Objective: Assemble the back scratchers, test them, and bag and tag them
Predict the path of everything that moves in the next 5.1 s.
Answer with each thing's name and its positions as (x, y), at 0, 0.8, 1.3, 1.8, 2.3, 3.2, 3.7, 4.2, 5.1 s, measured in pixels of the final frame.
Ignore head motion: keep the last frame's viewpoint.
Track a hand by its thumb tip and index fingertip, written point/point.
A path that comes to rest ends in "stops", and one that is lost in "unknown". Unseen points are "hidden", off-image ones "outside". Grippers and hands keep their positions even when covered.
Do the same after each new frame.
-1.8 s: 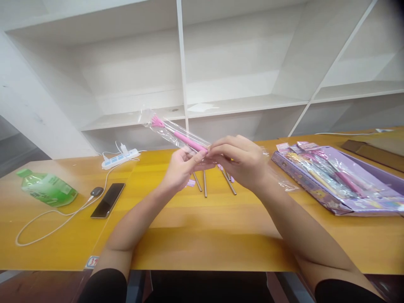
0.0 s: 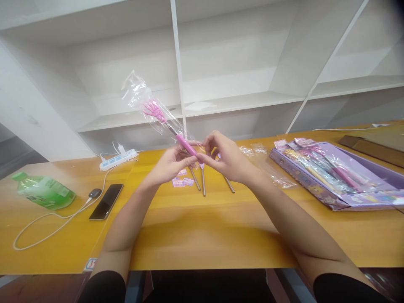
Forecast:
pink back scratcher: (177, 136) (184, 139) (190, 140) (181, 168) (180, 185) (184, 188) (186, 188) (187, 188) (192, 185)
clear plastic bag: (159, 117) (172, 116) (181, 121) (178, 157) (180, 175) (184, 181) (186, 180) (187, 180) (191, 179)
pink and purple paper tag: (188, 182) (188, 182) (188, 182) hidden hidden hidden (191, 179) (188, 168) (196, 162)
left hand: (201, 160)/(203, 146) (201, 171)/(202, 153) (199, 171)/(204, 159) (172, 135)/(170, 131) (175, 149)/(176, 143) (176, 152)/(186, 155) (187, 166)/(189, 158) (183, 154)/(186, 153) (193, 171)/(192, 154)
right hand: (197, 155)/(206, 151) (197, 161)/(203, 173) (201, 166)/(204, 178) (190, 189)/(188, 195) (188, 206)/(185, 211) unknown

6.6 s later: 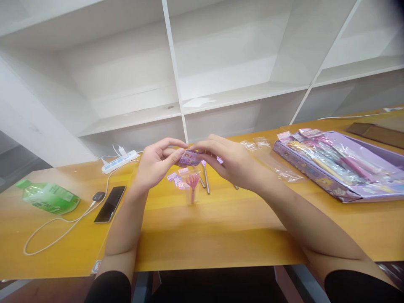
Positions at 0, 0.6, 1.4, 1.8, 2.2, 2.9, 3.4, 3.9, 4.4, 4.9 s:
pink and purple paper tag: (190, 158) (188, 164) (191, 169) (194, 162) (190, 160) (191, 158) stops
left hand: (187, 150)/(186, 148) (186, 148)/(185, 147) (190, 150)/(187, 149) (196, 169)/(193, 155) (195, 167)/(189, 169) (194, 166)/(190, 166) (191, 166)/(190, 165) (193, 165)/(189, 166) (190, 160)/(187, 165) (188, 161)/(189, 164)
right hand: (201, 154)/(191, 152) (197, 162)/(190, 160) (194, 171)/(183, 165) (199, 153)/(192, 152) (197, 159)/(192, 161) (198, 161)/(193, 160) (195, 163)/(190, 156) (196, 158)/(190, 160) (196, 159)/(199, 159) (190, 161)/(205, 165)

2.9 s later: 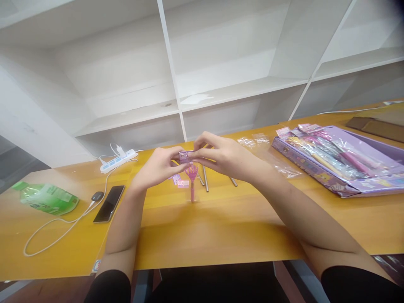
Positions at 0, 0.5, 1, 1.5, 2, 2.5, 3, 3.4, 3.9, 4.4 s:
pink back scratcher: (193, 182) (191, 182) (192, 182) (191, 182) (191, 181) (192, 181) (193, 182) (190, 183) (230, 177) (332, 153)
clear plastic bag: (191, 177) (190, 177) (191, 177) (191, 177) (191, 177) (191, 176) (193, 177) (190, 177) (231, 168) (327, 147)
pink and purple paper tag: (187, 157) (188, 156) (187, 156) (188, 156) (189, 156) (189, 156) (190, 158) (188, 157) (232, 138) (311, 129)
left hand: (191, 164)/(188, 165) (189, 164)/(187, 163) (190, 164)/(186, 164) (187, 158)/(185, 163) (186, 159)/(186, 162) (190, 161)/(186, 164) (187, 164)/(187, 164) (183, 162)/(187, 161) (186, 160)/(188, 159) (187, 160)/(189, 159)
right hand: (195, 159)/(190, 158) (192, 161)/(187, 155) (193, 156)/(187, 158) (193, 157)/(196, 157) (187, 159)/(203, 163) (188, 157)/(206, 163) (195, 159)/(207, 164) (185, 188)/(188, 185) (229, 170)/(230, 162) (319, 141)/(317, 136)

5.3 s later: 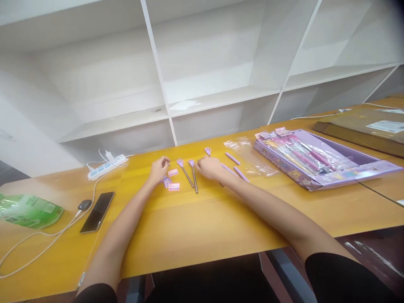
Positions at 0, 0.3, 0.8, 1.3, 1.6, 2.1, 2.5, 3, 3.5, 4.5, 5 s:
telescopic metal rod with purple claw: (194, 176) (196, 178) (188, 168) (183, 169) (177, 171) (164, 174) (172, 136) (205, 112) (189, 118) (187, 123) (185, 127)
purple handle tube: (218, 167) (218, 167) (218, 167) (219, 169) (217, 167) (189, 169) (160, 154) (120, 148) (127, 147) (127, 144) (137, 145)
left hand: (166, 164)/(170, 164) (167, 172)/(170, 171) (194, 181)/(191, 180) (192, 177)/(189, 184) (192, 178)/(191, 185) (190, 178)/(190, 187) (172, 155)/(181, 153) (137, 153)/(149, 143) (144, 148)/(151, 138) (144, 145)/(150, 137) (152, 145)/(158, 139)
right hand: (196, 164)/(202, 169) (193, 175)/(198, 179) (188, 164)/(191, 174) (215, 162)/(220, 167) (212, 160)/(217, 165) (187, 170)/(187, 172) (204, 106)/(206, 121) (236, 85)/(236, 94) (218, 95)/(218, 105) (212, 102)/(223, 107) (201, 109)/(211, 110)

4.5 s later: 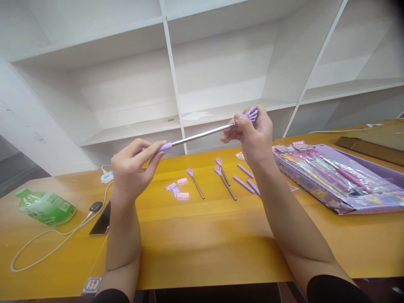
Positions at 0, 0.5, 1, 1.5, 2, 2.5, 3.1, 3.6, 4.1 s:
telescopic metal rod with purple claw: (211, 132) (210, 136) (211, 142) (200, 136) (192, 143) (193, 149) (192, 149) (193, 146) (203, 122)
purple handle tube: (155, 150) (162, 151) (173, 154) (164, 148) (156, 153) (161, 158) (159, 155) (156, 154) (97, 144)
left hand: (163, 151)/(169, 144) (170, 152)/(176, 146) (181, 152)/(186, 147) (171, 148)/(172, 145) (168, 153)/(166, 152) (184, 156)/(183, 153) (182, 152)/(179, 153) (178, 149)/(176, 151) (120, 140)/(120, 142)
right hand: (232, 113)/(241, 118) (221, 119)/(228, 120) (216, 128)/(224, 124) (206, 139)/(213, 120) (204, 141)/(199, 142) (197, 146)/(197, 147) (196, 147)/(198, 148) (199, 143)/(201, 145) (264, 106)/(265, 112)

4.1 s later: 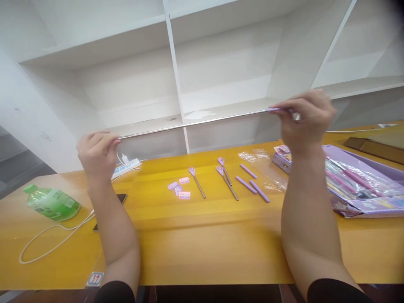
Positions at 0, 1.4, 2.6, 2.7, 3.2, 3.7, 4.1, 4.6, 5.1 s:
telescopic metal rod with purple claw: (205, 121) (224, 117) (219, 119) (217, 122) (207, 132) (200, 136) (203, 137) (197, 148) (193, 148)
purple handle tube: (100, 142) (107, 143) (113, 150) (120, 152) (142, 154) (115, 162) (119, 162) (142, 165) (146, 162)
left hand: (123, 138)/(123, 140) (129, 137)/(128, 138) (144, 144)/(144, 144) (150, 145)/(151, 145) (170, 146)/(172, 146) (158, 149)/(164, 147) (160, 149)/(166, 148) (181, 153)/(183, 153) (184, 153)/(185, 151)
right hand: (268, 105)/(270, 111) (319, 107)/(316, 99) unknown

